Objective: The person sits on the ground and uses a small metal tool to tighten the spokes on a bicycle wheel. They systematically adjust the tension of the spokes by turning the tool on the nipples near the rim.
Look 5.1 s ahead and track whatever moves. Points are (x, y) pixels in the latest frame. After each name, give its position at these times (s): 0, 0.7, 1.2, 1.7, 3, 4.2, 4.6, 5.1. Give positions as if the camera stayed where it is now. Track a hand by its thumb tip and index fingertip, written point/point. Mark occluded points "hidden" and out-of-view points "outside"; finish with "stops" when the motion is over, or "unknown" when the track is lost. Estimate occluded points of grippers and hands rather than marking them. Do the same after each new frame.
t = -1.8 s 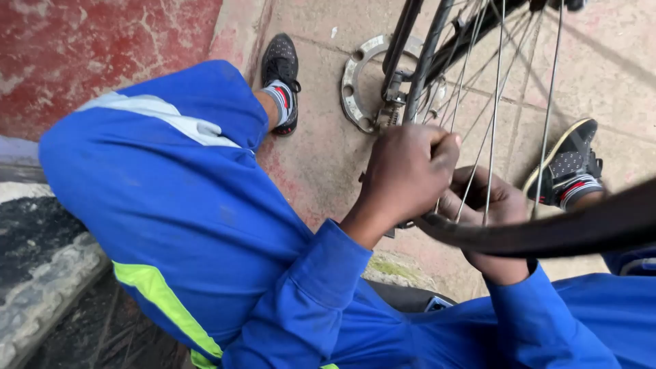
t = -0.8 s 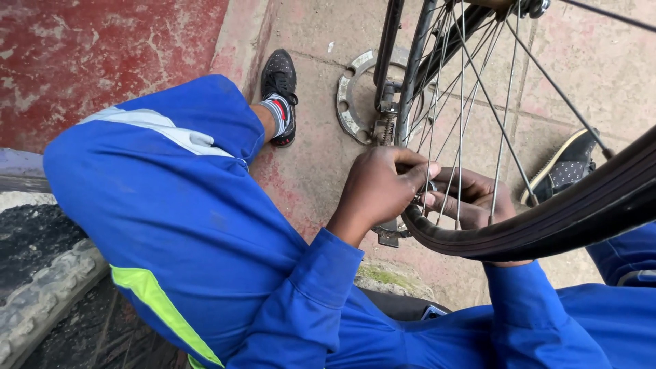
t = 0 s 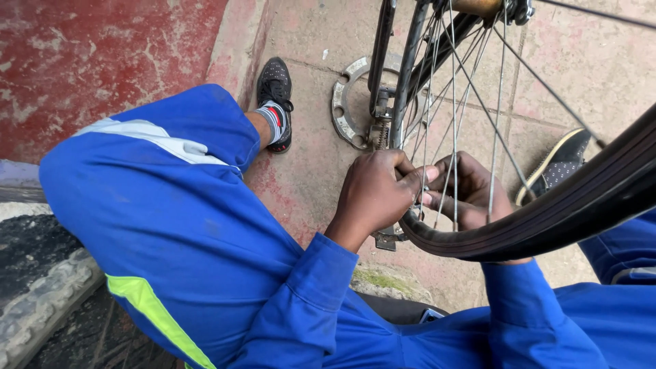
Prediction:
spoked bicycle wheel with black tire: (500, 113) (487, 119) (487, 120) (486, 123) (492, 124) (492, 125) (492, 123) (481, 124)
left hand: (426, 173)/(412, 186) (431, 150)/(422, 157) (435, 152)/(423, 157) (432, 151)/(420, 157) (430, 150)/(424, 153) (426, 153)/(424, 162) (428, 156)/(429, 160) (426, 154)/(426, 154)
right hand: (421, 198)/(432, 175) (438, 191)/(438, 177) (429, 200)/(430, 178) (419, 200)/(433, 189) (410, 208)/(422, 192) (418, 189)/(421, 182) (417, 193)/(425, 189) (441, 194)/(443, 174)

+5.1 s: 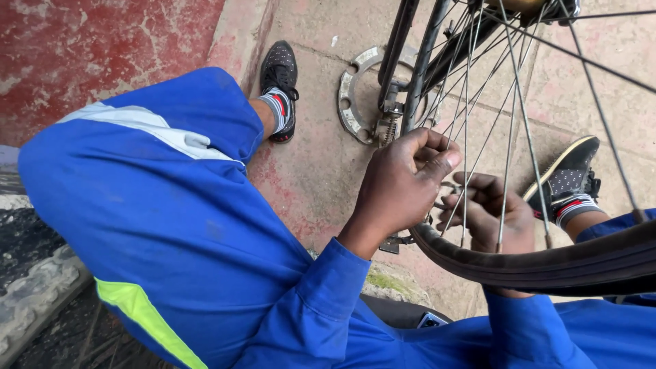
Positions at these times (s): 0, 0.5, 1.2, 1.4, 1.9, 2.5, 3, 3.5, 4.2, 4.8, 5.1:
small metal spoke wrench: (446, 197) (439, 203) hidden hidden hidden hidden (433, 197) (435, 210) (427, 202) (431, 189) (432, 190)
spoked bicycle wheel with black tire: (517, 131) (513, 130) (522, 128) (519, 128) (522, 129) (527, 125) (535, 124) (535, 124) (527, 125) stops
left hand: (451, 159)/(450, 158) (461, 160)/(450, 155) (462, 162)/(451, 160) (461, 155)/(449, 154) (462, 156)/(448, 156) (463, 159)/(450, 160) (470, 160)/(448, 155) (475, 163)/(435, 160) (425, 155)/(431, 149) (431, 160)/(435, 153) (430, 163)/(436, 153)
right hand: (457, 201)/(460, 179) (453, 202)/(452, 182) (428, 204)/(447, 201) (425, 203)/(442, 194) (421, 200)/(439, 199) (426, 204)/(444, 209) (432, 205)/(437, 226) (439, 208)/(432, 211) (441, 193)/(435, 188) (432, 190)/(440, 181) (423, 195)/(434, 182)

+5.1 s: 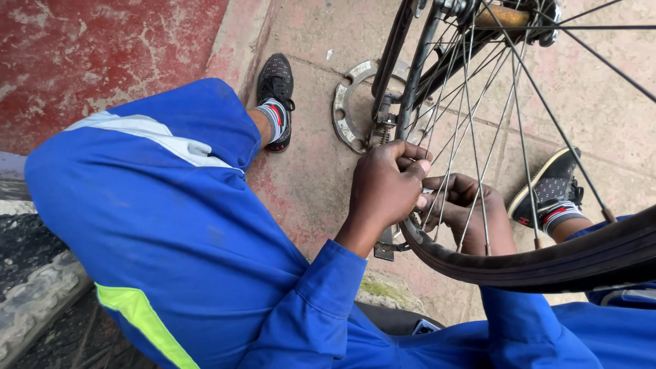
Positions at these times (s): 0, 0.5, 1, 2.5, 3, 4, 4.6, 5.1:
small metal spoke wrench: (424, 195) (420, 199) (419, 198) (432, 202) (424, 200) (449, 201) (426, 202) (427, 198)
left hand: (422, 169)/(427, 160) (426, 170)/(432, 161) (420, 167)/(424, 156) (428, 161)/(411, 165) (426, 168)/(425, 182) (428, 164)/(429, 164) (440, 168)/(441, 168) (439, 163)/(438, 167)
right hand: (416, 200)/(427, 188) (416, 197)/(426, 190) (412, 210)/(424, 196) (402, 205)/(415, 209) (408, 203)/(422, 213) (443, 195)/(450, 188) (430, 201)/(434, 194) (419, 198)/(435, 200)

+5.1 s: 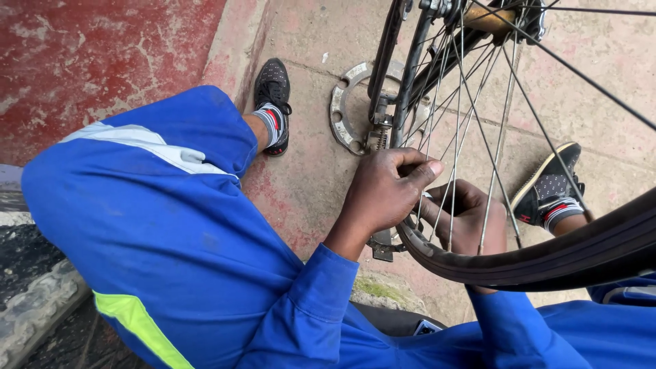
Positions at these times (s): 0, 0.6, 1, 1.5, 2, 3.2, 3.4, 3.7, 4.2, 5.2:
small metal spoke wrench: (423, 200) (423, 200) (427, 200) (432, 201) hidden (422, 204) (452, 197) (423, 205) (418, 203) (420, 213)
left hand: (433, 166)/(432, 170) (431, 165)/(433, 168) (434, 168)/(434, 173) (444, 169)/(422, 209) (440, 168)/(423, 186) (420, 166)/(421, 171) (419, 173)/(418, 172) (425, 175)/(427, 173) (425, 176)/(428, 172) (427, 172)/(417, 195)
right hand: (415, 200)/(431, 202) (410, 206)/(419, 202) (419, 214)/(433, 218) (429, 209)/(433, 219) (417, 212)/(420, 200) (432, 201)/(435, 193) (454, 195)/(460, 181) (421, 201)/(432, 192) (425, 207)/(424, 197) (420, 209)/(432, 208)

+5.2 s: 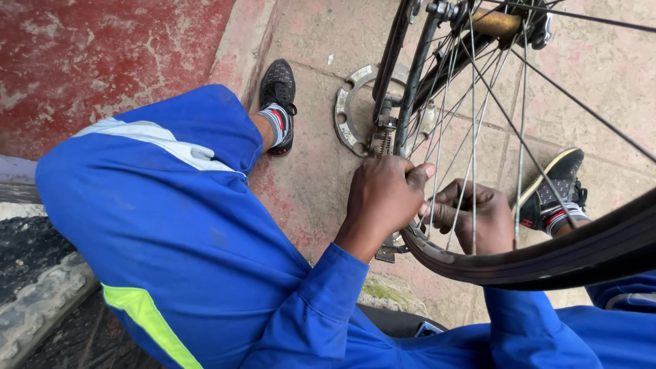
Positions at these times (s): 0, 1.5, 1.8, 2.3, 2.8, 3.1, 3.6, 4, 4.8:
left hand: (431, 171)/(422, 194) (437, 169)/(425, 191) (431, 165)/(416, 177) (432, 163)/(429, 157) (444, 166)/(433, 162) (445, 165)/(435, 164) (440, 166)/(432, 163) (444, 167)/(436, 163) (447, 163)/(427, 188)
right hand: (424, 208)/(436, 207) (422, 199)/(427, 198) (422, 201)/(423, 199) (426, 215)/(435, 207) (426, 199)/(437, 190) (424, 200)/(436, 193) (418, 202)/(430, 196) (423, 215)/(427, 205) (422, 199)/(429, 202)

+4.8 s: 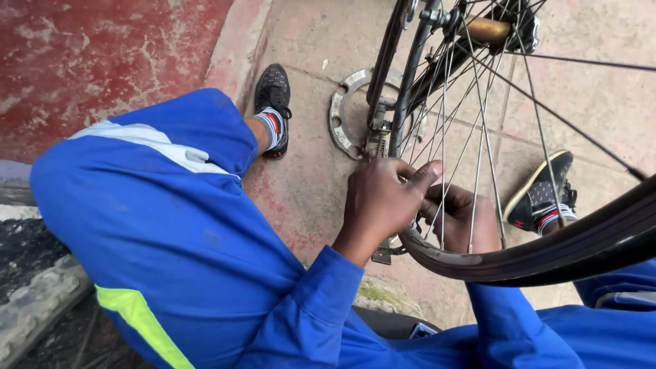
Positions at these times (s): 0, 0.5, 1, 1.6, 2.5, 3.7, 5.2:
left hand: (439, 168)/(420, 192) (437, 166)/(415, 178) (445, 167)/(406, 173) (441, 169)/(418, 196) (419, 175)/(423, 172) (422, 177)/(420, 177) (415, 183)/(412, 204)
right hand: (416, 203)/(422, 206) (409, 212)/(430, 220) (409, 209)/(412, 210) (414, 207)/(421, 218) (420, 206)/(427, 193) (423, 205)/(416, 206) (415, 215)/(416, 202)

